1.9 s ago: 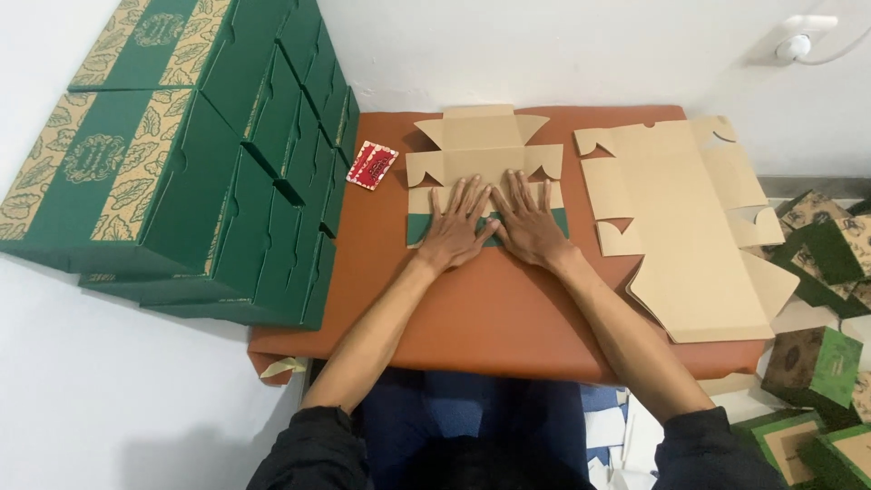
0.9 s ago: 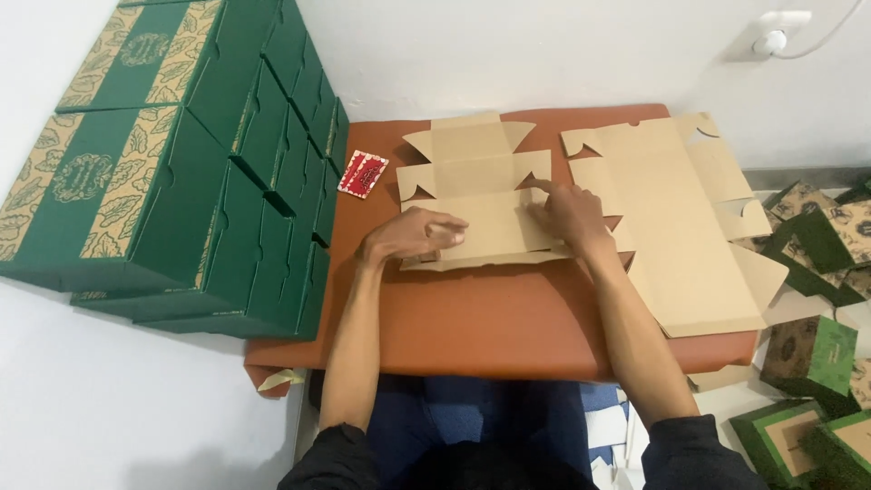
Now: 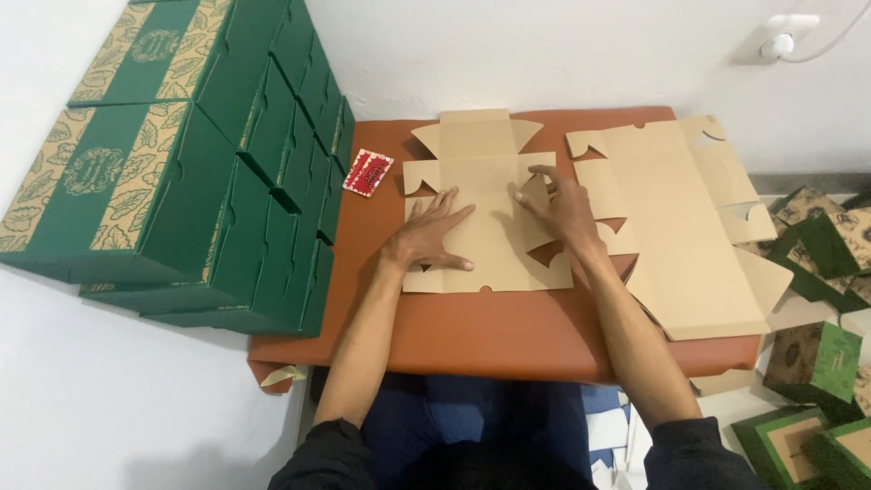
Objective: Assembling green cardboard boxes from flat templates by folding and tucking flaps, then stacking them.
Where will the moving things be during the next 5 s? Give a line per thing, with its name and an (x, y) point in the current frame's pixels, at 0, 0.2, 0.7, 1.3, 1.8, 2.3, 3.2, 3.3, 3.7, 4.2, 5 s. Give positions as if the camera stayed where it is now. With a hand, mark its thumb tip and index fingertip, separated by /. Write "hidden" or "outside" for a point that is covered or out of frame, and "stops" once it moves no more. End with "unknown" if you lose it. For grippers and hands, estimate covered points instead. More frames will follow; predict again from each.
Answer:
green cardboard box with leaf pattern (folded from a flat template): (483, 211) (482, 211) (480, 212) (481, 212) (482, 211) (481, 210) (473, 205) (477, 197) (499, 182) (505, 184) (511, 181)
left hand: (475, 270)/(476, 206) (476, 272)/(476, 205) (422, 200)/(429, 191) (442, 178)/(436, 168) (470, 215)/(463, 202) (490, 221)/(461, 211) (418, 203)/(416, 184) (417, 203)/(418, 179) (439, 206)/(444, 182) (438, 223)/(447, 193) (473, 214)/(464, 209)
right hand: (517, 202)/(531, 172) (501, 198)/(513, 168) (497, 215)/(497, 211) (493, 209)/(496, 206) (493, 209)/(495, 205) (495, 213)/(494, 207) (561, 154)/(562, 136) (562, 159)/(568, 134) (583, 181)/(593, 152) (520, 223)/(515, 220) (502, 211)/(495, 207)

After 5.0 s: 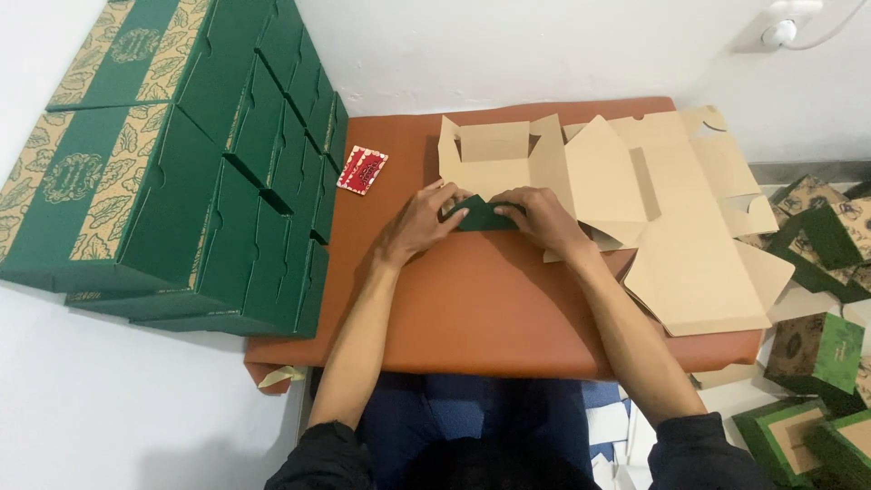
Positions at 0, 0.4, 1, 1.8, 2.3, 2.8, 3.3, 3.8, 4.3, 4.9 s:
left hand: (468, 211)/(458, 207) (465, 211)/(469, 198) (475, 218)/(476, 208) (479, 207)/(477, 203) (479, 209)/(480, 204) (479, 210)/(479, 205) (479, 210)/(477, 206) (482, 209)/(482, 203) (382, 183)/(375, 161) (400, 191)/(409, 142)
right hand: (498, 208)/(490, 203) (498, 209)/(489, 200) (492, 220)/(486, 205) (598, 233)/(533, 197) (528, 202)/(525, 196) (514, 207)/(516, 203) (509, 208)/(522, 204) (496, 215)/(503, 198) (496, 205)/(499, 205) (523, 206)/(514, 217)

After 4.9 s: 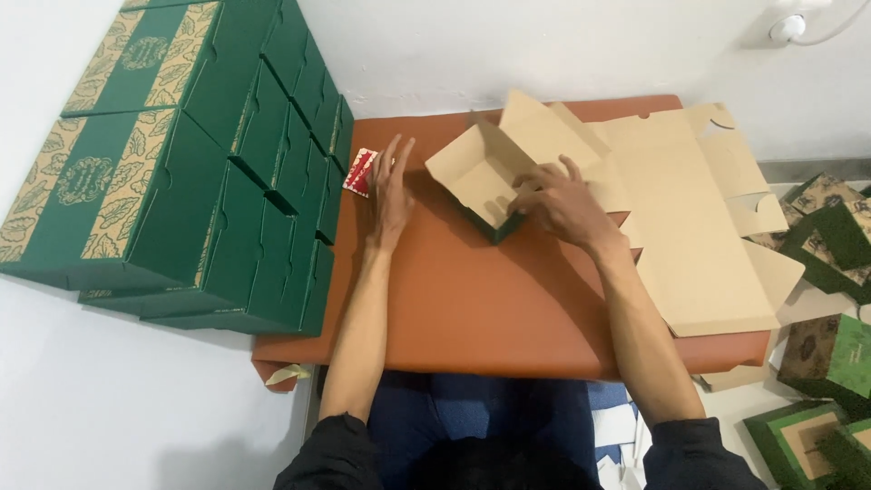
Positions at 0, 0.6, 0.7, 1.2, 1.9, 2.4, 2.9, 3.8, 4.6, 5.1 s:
left hand: (404, 191)/(412, 142) (434, 209)/(454, 204) (426, 205)/(446, 199) (449, 226)/(458, 219) (482, 205)/(486, 200) (483, 201)/(486, 193) (487, 203)/(489, 180) (420, 209)/(471, 183) (465, 197)/(466, 193) (476, 190)/(472, 185)
right hand: (525, 206)/(516, 216) (507, 223)/(513, 222) (513, 227)/(520, 226) (556, 189)/(545, 186) (532, 236)/(521, 225) (522, 213)/(515, 209) (521, 199)/(529, 186) (511, 202)/(514, 189) (499, 202)/(506, 190) (500, 202)/(505, 191)

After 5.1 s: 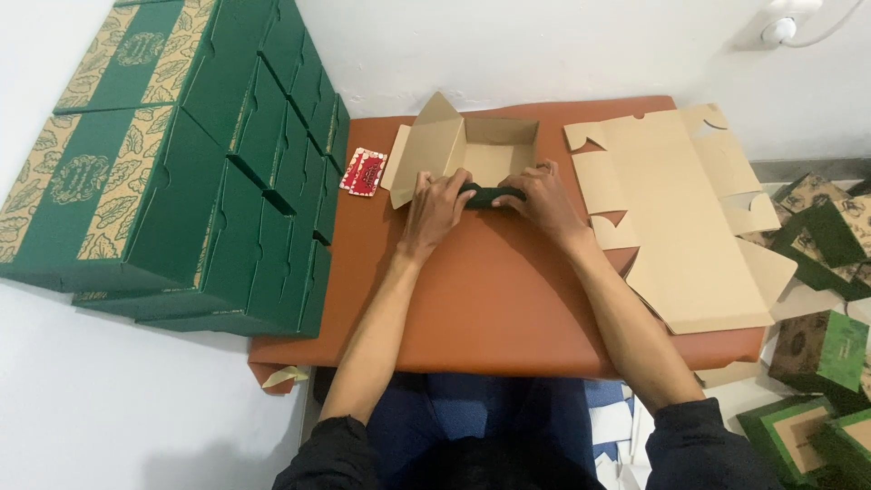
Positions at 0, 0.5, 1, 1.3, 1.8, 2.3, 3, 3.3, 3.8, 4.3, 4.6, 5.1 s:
green cardboard box with leaf pattern (folded from a flat template): (493, 163) (489, 166) (489, 166) (487, 166) (488, 166) (489, 166) (490, 174) (492, 184) stops
left hand: (474, 189)/(470, 184) (479, 190)/(472, 184) (477, 197)/(476, 194) (475, 190)/(476, 182) (472, 189)/(476, 177) (480, 195)/(478, 189) (482, 204)/(483, 205) (453, 201)/(463, 207) (394, 186)/(372, 172) (373, 182)/(369, 179) (372, 183)/(373, 185) (375, 164)/(368, 167)
right hand: (498, 201)/(502, 191) (497, 200)/(501, 190) (500, 192)/(502, 187) (501, 194)/(502, 187) (506, 195)/(504, 184) (504, 200)/(503, 190) (514, 166)/(517, 170) (530, 173)/(532, 163) (533, 180)/(531, 174) (527, 176)/(531, 174) stops

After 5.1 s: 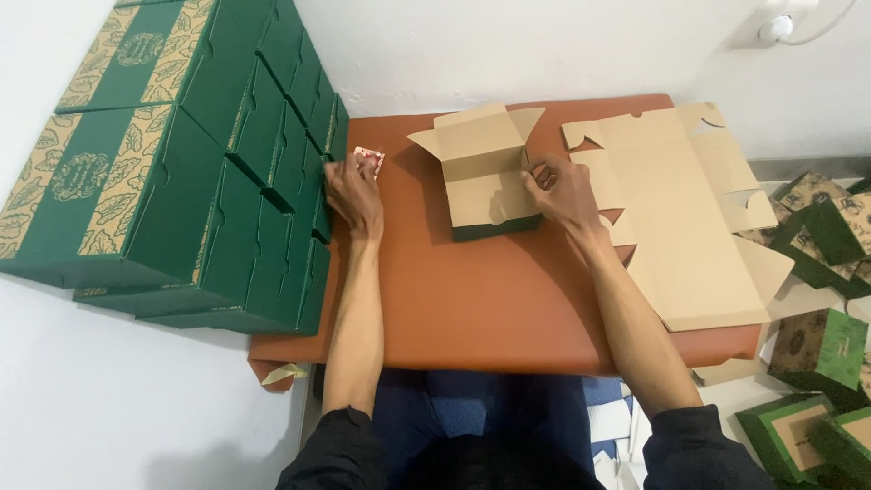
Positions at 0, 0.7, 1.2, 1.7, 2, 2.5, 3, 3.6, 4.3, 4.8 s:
green cardboard box with leaf pattern (folded from a flat template): (487, 184) (488, 186) (484, 213) (487, 193) (484, 188) (484, 191) (488, 192) stops
small red card with patterned border: (362, 166) (472, 213) stops
left hand: (373, 164)/(367, 167) (467, 179)/(472, 165) (429, 159)/(419, 133) (420, 158)/(393, 129) (429, 160)/(429, 149) (434, 176)/(440, 140) (444, 185)/(450, 163) (442, 200)/(449, 170) (443, 198)/(450, 168) (448, 195)/(452, 167)
right hand: (523, 174)/(526, 170) (528, 178)/(527, 166) (529, 182)/(529, 130) (545, 148)/(567, 121) (543, 149)/(551, 145) (538, 166)/(529, 138) (528, 170)/(525, 151) (525, 188)/(524, 158) (523, 192)/(528, 161) (542, 160)/(532, 133)

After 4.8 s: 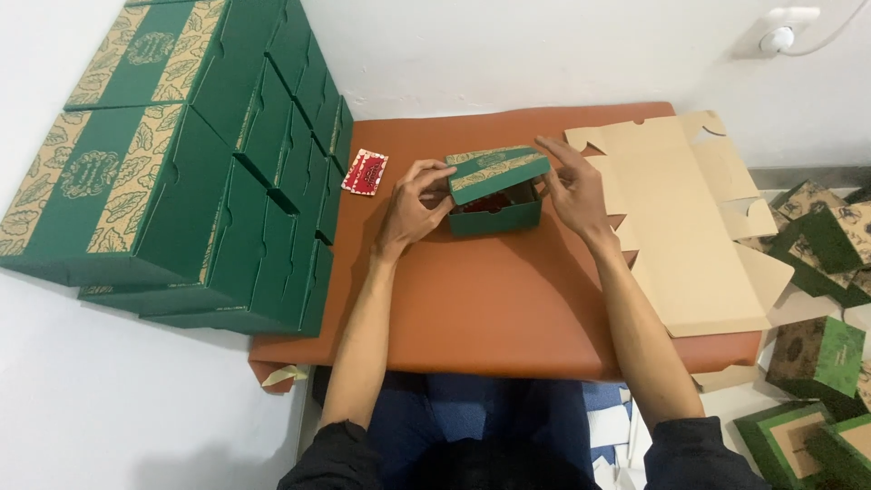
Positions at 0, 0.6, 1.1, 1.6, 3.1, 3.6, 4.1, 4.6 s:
green cardboard box with leaf pattern (folded from a flat template): (495, 191) (493, 190) (490, 193) (490, 195) (488, 189) (487, 190) (487, 190) (463, 153)
left hand: (453, 199)/(457, 171) (451, 198)/(456, 170) (443, 211)/(455, 176) (456, 215)/(461, 181) (464, 226)/(463, 181) (460, 226)/(464, 194) (460, 234)/(465, 181) (464, 239)/(443, 163)
right hand: (547, 165)/(538, 138) (537, 180)/(531, 157) (540, 216)/(527, 175) (520, 211)/(511, 186) (518, 226)/(510, 199) (513, 224)/(507, 207) (517, 232)/(507, 199) (515, 171)/(506, 141)

